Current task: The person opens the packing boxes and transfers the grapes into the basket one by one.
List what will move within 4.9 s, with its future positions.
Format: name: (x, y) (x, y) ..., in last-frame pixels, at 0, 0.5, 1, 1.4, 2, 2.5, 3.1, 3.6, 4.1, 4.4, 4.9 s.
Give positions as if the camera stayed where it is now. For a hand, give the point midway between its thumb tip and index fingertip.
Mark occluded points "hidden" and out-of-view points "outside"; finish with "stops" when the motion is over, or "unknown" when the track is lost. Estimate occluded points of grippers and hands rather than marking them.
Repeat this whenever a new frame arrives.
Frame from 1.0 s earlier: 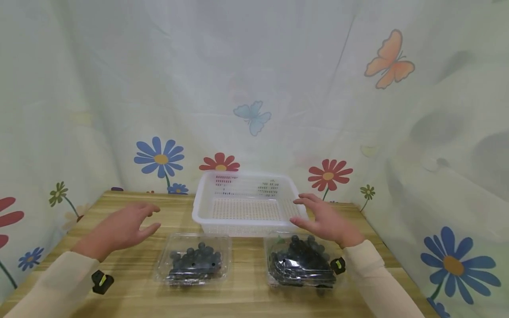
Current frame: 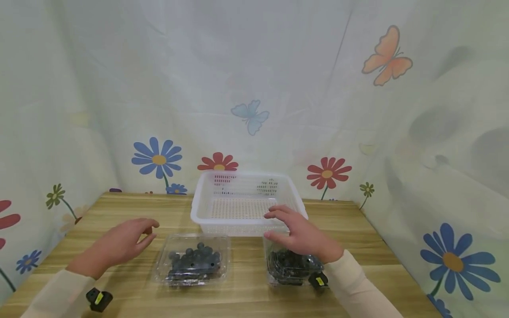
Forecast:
left hand: (156, 232) (156, 235) (157, 241) (160, 243) (161, 247) stops
right hand: (259, 226) (247, 232) (232, 239) (223, 247) (210, 257) (204, 264) (197, 267) (196, 268) (193, 269) (192, 269) (183, 270)

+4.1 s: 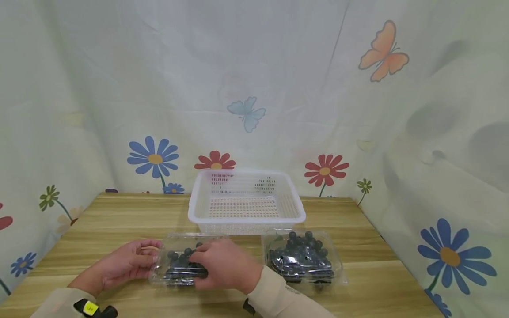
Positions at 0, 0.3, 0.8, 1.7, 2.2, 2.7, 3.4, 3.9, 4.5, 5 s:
right hand: (191, 269) (189, 269) (180, 270) (178, 270) (181, 270) (181, 260) (180, 263) (199, 259) (207, 266) (211, 260)

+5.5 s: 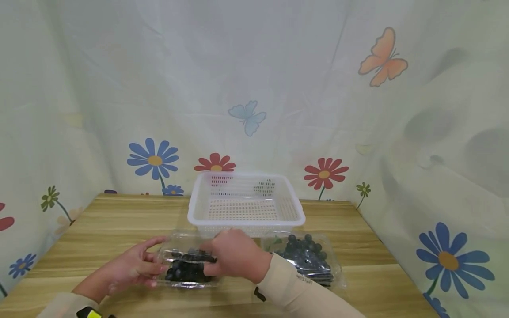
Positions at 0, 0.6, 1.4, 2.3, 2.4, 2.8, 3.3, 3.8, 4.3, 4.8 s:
clear plastic clamshell box: (192, 261) (190, 264) (194, 268) (202, 269) (202, 269) (202, 270) (199, 270) (195, 269) stops
bunch of dark grapes: (190, 268) (184, 272) (178, 278) (177, 271) (177, 271) (177, 271) (174, 270) (169, 269) stops
left hand: (165, 249) (162, 253) (165, 247) (177, 238) (176, 238) (158, 249) (156, 255) (151, 253) stops
right hand: (205, 257) (200, 238) (220, 239) (240, 252) (240, 253) (242, 251) (242, 250) (240, 253) (247, 245) (245, 237)

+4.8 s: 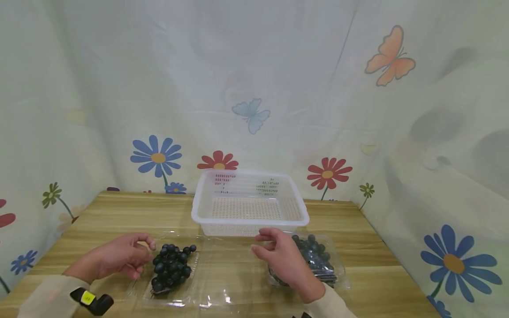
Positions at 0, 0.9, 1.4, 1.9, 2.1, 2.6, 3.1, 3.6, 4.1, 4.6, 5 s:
right hand: (249, 236) (211, 240) (194, 239) (181, 246) (176, 248) (171, 248) (168, 245) (166, 254) (164, 259) (161, 259) (159, 262)

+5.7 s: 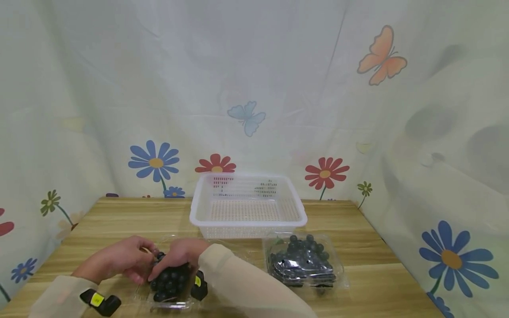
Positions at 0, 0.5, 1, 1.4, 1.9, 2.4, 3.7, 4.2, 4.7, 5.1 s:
bunch of dark grapes: (170, 276) (172, 274) (174, 266) (177, 261) (179, 255) (182, 250) (199, 221) (210, 205) (217, 195) (221, 191)
right hand: (157, 266) (161, 265) (164, 253) (169, 247) (171, 240) (173, 236) (189, 211) (202, 194) (213, 183) (221, 179)

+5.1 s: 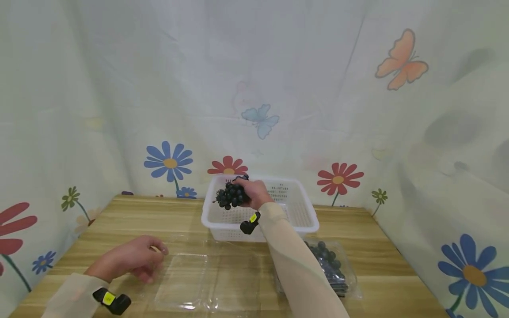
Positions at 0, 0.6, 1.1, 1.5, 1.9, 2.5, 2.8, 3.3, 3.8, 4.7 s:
bunch of dark grapes: (233, 193) (241, 194) (246, 199) (246, 203) (246, 206) (247, 208) stops
left hand: (162, 255) (162, 255) (161, 256) (162, 256) (162, 256) (161, 256) (163, 253) (160, 252) (158, 251) (150, 250)
right hand: (233, 182) (242, 184) (244, 188) (244, 191) (243, 192) (243, 192) (247, 193) (249, 195) (253, 192) (254, 195)

